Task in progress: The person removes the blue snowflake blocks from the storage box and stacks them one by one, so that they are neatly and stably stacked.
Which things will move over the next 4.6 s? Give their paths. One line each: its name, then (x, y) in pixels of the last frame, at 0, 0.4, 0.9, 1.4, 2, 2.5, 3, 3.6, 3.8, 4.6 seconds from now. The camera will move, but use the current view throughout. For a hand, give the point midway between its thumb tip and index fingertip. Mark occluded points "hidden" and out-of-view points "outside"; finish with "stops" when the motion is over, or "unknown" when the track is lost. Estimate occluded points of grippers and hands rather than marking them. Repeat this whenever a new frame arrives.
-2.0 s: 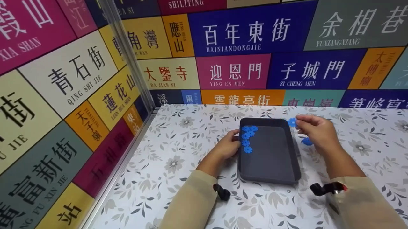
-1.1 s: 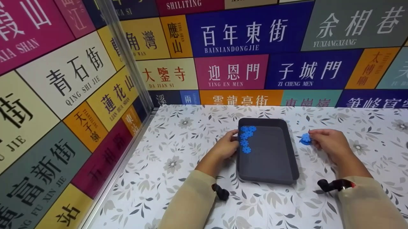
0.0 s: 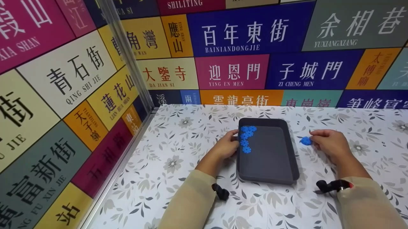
right hand: (313, 132) (309, 125) (291, 124) (279, 127) (266, 120) (261, 113) (258, 122) (255, 129) stops

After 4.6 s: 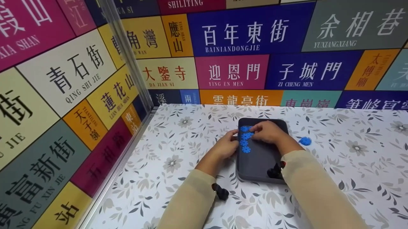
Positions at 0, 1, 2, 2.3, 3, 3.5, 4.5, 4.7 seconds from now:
blue snowflake block: (248, 135) (250, 131) (270, 122) (288, 125) (307, 137) (306, 139) stops
right hand: (255, 132) (257, 124) (276, 115) (295, 118) (311, 130) stops

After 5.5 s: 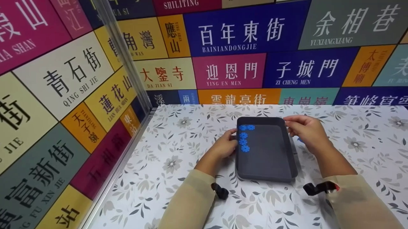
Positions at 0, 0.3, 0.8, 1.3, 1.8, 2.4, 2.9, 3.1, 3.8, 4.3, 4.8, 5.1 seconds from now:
blue snowflake block: (251, 127) (251, 127) (251, 127) (251, 127) (251, 127) (251, 127) (250, 128) (252, 128) (253, 126) (254, 111) (276, 113) (285, 115)
right hand: (287, 117) (280, 112) (264, 103) (261, 110) (258, 120) (256, 123) (256, 124) (256, 125) (258, 119) (261, 105) (282, 107) (293, 109)

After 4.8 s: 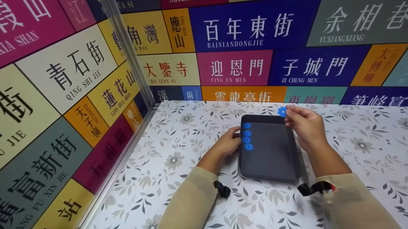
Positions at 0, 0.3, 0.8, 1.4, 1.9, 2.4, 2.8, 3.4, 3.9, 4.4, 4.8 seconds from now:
blue snowflake block: (282, 111) (291, 114) (316, 128) (311, 135) stops
right hand: (288, 106) (299, 108) (319, 122) (316, 129) (316, 129) (317, 129) (315, 124) (290, 119) (271, 112) (259, 112) (257, 116)

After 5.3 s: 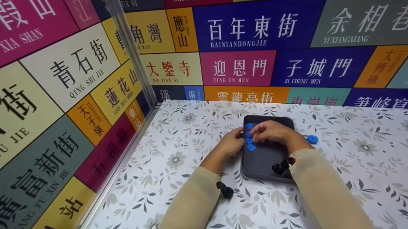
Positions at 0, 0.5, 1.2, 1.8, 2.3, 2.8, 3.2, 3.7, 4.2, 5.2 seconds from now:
blue snowflake block: (251, 147) (251, 147) (251, 147) (252, 146) (252, 145) (250, 135) (260, 125) (299, 121) (316, 132) (313, 138)
right hand: (255, 135) (257, 142) (256, 144) (258, 140) (257, 139) (255, 129) (266, 119) (305, 116) (320, 127) (315, 124)

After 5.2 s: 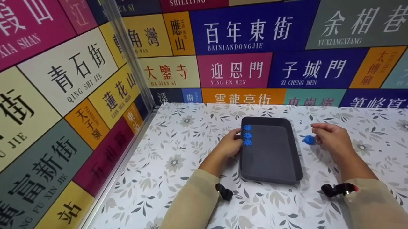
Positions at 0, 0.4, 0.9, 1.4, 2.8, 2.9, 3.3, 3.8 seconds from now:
right hand: (312, 125) (292, 123) (276, 118) (261, 111) (252, 138) (252, 139) (253, 139) (253, 132)

